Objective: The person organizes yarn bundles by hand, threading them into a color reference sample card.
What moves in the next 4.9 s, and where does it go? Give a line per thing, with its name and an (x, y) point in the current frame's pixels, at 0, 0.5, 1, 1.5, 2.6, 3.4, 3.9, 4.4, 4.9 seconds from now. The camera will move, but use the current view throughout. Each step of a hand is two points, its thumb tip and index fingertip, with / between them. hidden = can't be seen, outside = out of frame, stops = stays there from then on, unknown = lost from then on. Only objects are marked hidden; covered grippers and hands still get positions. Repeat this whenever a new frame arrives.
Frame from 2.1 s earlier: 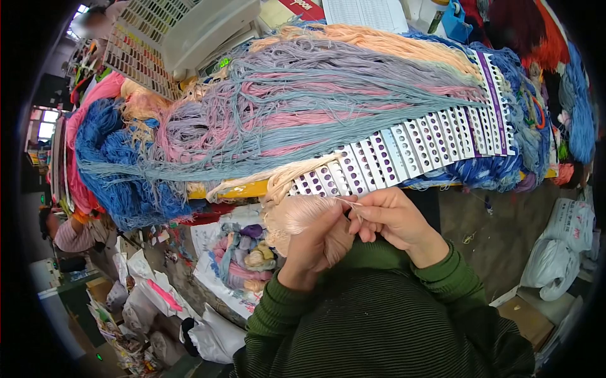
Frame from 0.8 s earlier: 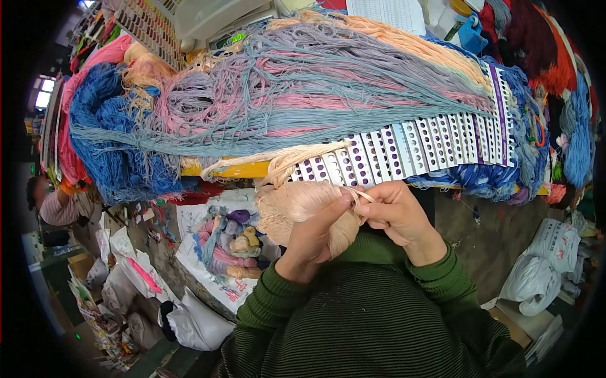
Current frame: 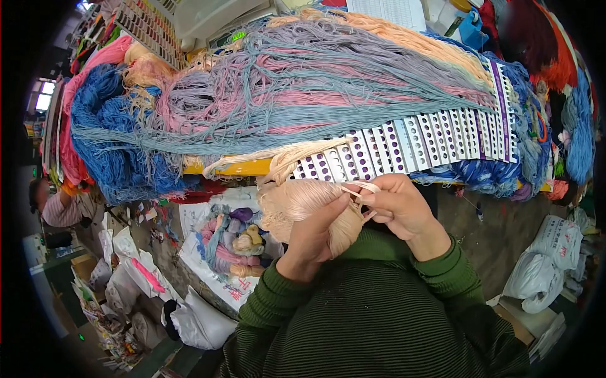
large pale peach yarn bundle: (303, 201) (303, 200) (307, 199) (236, 233) (323, 143) (325, 144) (199, 204) (319, 189) (313, 191)
thin bunch of pale peach strands: hidden hidden (361, 192) (408, 166) (456, 106) (456, 114) (249, 160) (289, 150) (289, 150)
white and purple perforated sample card: hidden hidden hidden (355, 157) (372, 161) (373, 164) (374, 156) (390, 148) hidden
left hand: (343, 196)/(361, 186) (344, 192)/(358, 182) (343, 189)/(357, 180) (189, 232)/(195, 231) (370, 140)/(371, 145) (360, 146)/(362, 142) (145, 196)/(160, 184) (340, 180)/(367, 170) (354, 184)/(374, 173)
right hand: (366, 197)/(358, 197) (364, 197)/(359, 199) (359, 201)/(353, 196) (565, 124)/(563, 119) (387, 152)/(385, 134) (387, 140)/(387, 126) (374, 153)/(378, 132) (366, 192)/(359, 191) (372, 196)/(363, 194)

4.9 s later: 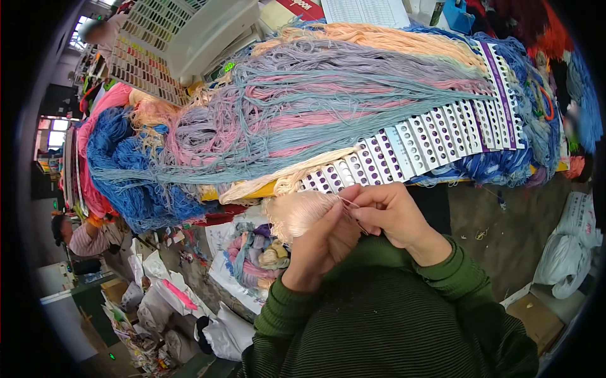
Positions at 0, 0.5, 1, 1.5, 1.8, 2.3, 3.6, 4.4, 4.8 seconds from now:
large pale peach yarn bundle: (301, 213) (299, 214) (296, 214) (300, 216) (299, 215) (299, 215) (300, 213) (241, 244) (313, 165)
thin bunch of pale peach strands: hidden hidden hidden hidden (367, 188) (366, 193) (372, 199) (521, 104) (454, 90)
white and purple perforated sample card: hidden hidden hidden hidden hidden hidden hidden (373, 168) (386, 167)
left hand: (337, 203)/(360, 189) (334, 207)/(360, 194) (335, 205)/(351, 197) (324, 205)/(355, 187) (322, 207)/(354, 186) (332, 209)/(355, 193) (326, 204)/(354, 193) (209, 231)/(216, 223) (374, 152)/(375, 154)
right hand: (356, 212)/(349, 210) (364, 207)/(356, 209) (371, 197)/(363, 201) (366, 195)/(361, 201) (359, 198)/(355, 203) (357, 208)/(348, 207) (367, 217)/(363, 216) (562, 74)/(551, 62) (387, 143)/(386, 136)

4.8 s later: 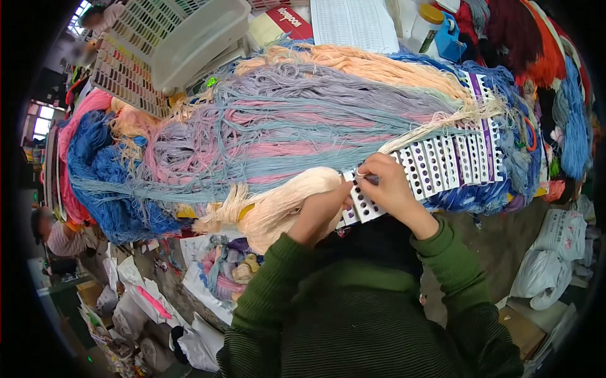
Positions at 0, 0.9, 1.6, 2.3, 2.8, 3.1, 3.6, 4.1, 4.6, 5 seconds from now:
large pale peach yarn bundle: (289, 197) (292, 191) (220, 244) (280, 250) (287, 254) (287, 249) (287, 253) stops
thin bunch of pale peach strands: (437, 126) (442, 133) (251, 197) (242, 197) stops
thin bunch of pale peach strands: hidden hidden hidden hidden hidden hidden hidden hidden (350, 244) (352, 230)
left hand: (351, 187)/(351, 188) (324, 180)/(331, 180) (159, 214)/(171, 203) (295, 249)/(326, 226) (317, 252)/(337, 233) (320, 246)/(332, 230) (314, 248)/(333, 230) (317, 254)/(339, 227) (311, 249)/(339, 227) (299, 247)/(333, 225)
right hand: (364, 178)/(363, 171) (364, 188)/(362, 172) (353, 195)/(353, 171) (328, 248)/(322, 250) (347, 245)/(333, 243) (342, 252)/(332, 251) (358, 238)/(350, 241) (346, 246)/(340, 248) (339, 254)/(330, 247) (362, 229)/(359, 239)

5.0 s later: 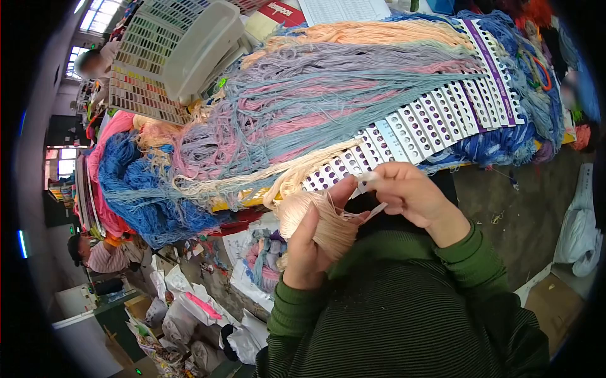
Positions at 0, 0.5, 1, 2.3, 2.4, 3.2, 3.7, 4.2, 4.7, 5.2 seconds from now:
large pale peach yarn bundle: (307, 214) (306, 214) (266, 237) (307, 153) (310, 151) (276, 202) (278, 216) (320, 202) stops
thin bunch of pale peach strands: (365, 181) (365, 198) (392, 159) (457, 75) (457, 75) (313, 155) (273, 174) stops
white and purple perforated sample card: hidden hidden (377, 152) (386, 146) (386, 148) (393, 145) (385, 152) (385, 145) hidden hidden
left hand: (312, 204)/(346, 181) (303, 201)/(341, 180) (226, 248)/(226, 245) (356, 133)/(360, 138) (358, 134)/(360, 139) (227, 175)/(244, 173) (280, 204)/(306, 185) (344, 191)/(376, 176) (343, 190)/(366, 172) (349, 192)/(375, 174)
right hand: (375, 180)/(375, 191) (362, 215)/(362, 214) (515, 79)/(512, 80) (393, 143)/(388, 125) (392, 145)/(386, 126) (382, 147)/(380, 125) (381, 159)/(384, 145) (377, 191)/(370, 192) stops

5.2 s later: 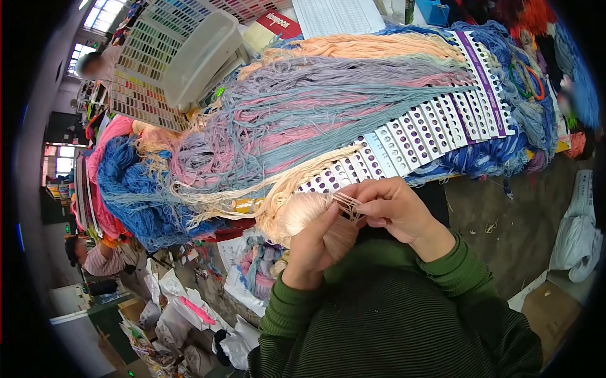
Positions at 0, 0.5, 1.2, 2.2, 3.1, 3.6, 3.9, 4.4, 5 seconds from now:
left hand: (333, 203)/(359, 186) (330, 204)/(356, 192) (335, 202)/(359, 187) (331, 211)/(357, 185) (338, 206)/(353, 188) (324, 206)/(352, 192) (332, 204)/(355, 189) (320, 205)/(353, 187) (332, 209)/(353, 190)
right hand: (364, 206)/(357, 206) (360, 210)/(348, 208) (358, 201)/(352, 207) (354, 206)/(351, 212) (362, 208)/(354, 207) (356, 207)/(345, 201) (353, 212)/(347, 212) (359, 206)/(351, 207) (352, 211)/(350, 213)

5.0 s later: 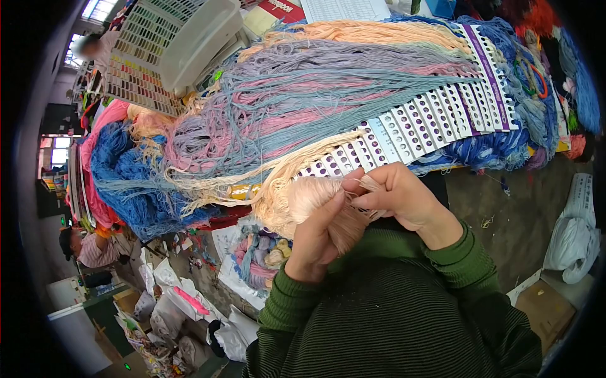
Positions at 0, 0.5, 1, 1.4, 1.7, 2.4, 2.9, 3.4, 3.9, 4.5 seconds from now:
large pale peach yarn bundle: (309, 198) (307, 200) (268, 205) (241, 229) (287, 144) (327, 139) (329, 126) (344, 129) (258, 176) (252, 184)
thin bunch of pale peach strands: (367, 183) (363, 186) (377, 188) (512, 24) (454, 47) (450, 67) (450, 66) (439, 79) (312, 123) (295, 139)
white and purple perforated sample card: hidden hidden hidden hidden (380, 131) (403, 122) (408, 130) (415, 138) (407, 137) (399, 138)
left hand: (337, 194)/(359, 175) (336, 200)/(354, 181) (246, 202)/(254, 194) (186, 233)/(197, 225) (348, 122)/(348, 122) (389, 129)/(391, 130) (364, 119)/(371, 114) (387, 125)/(389, 126) (225, 136)/(218, 127) (194, 147)/(205, 145)
right hand: (358, 197)/(356, 199) (365, 197)/(364, 199) (465, 157)/(460, 172) unknown

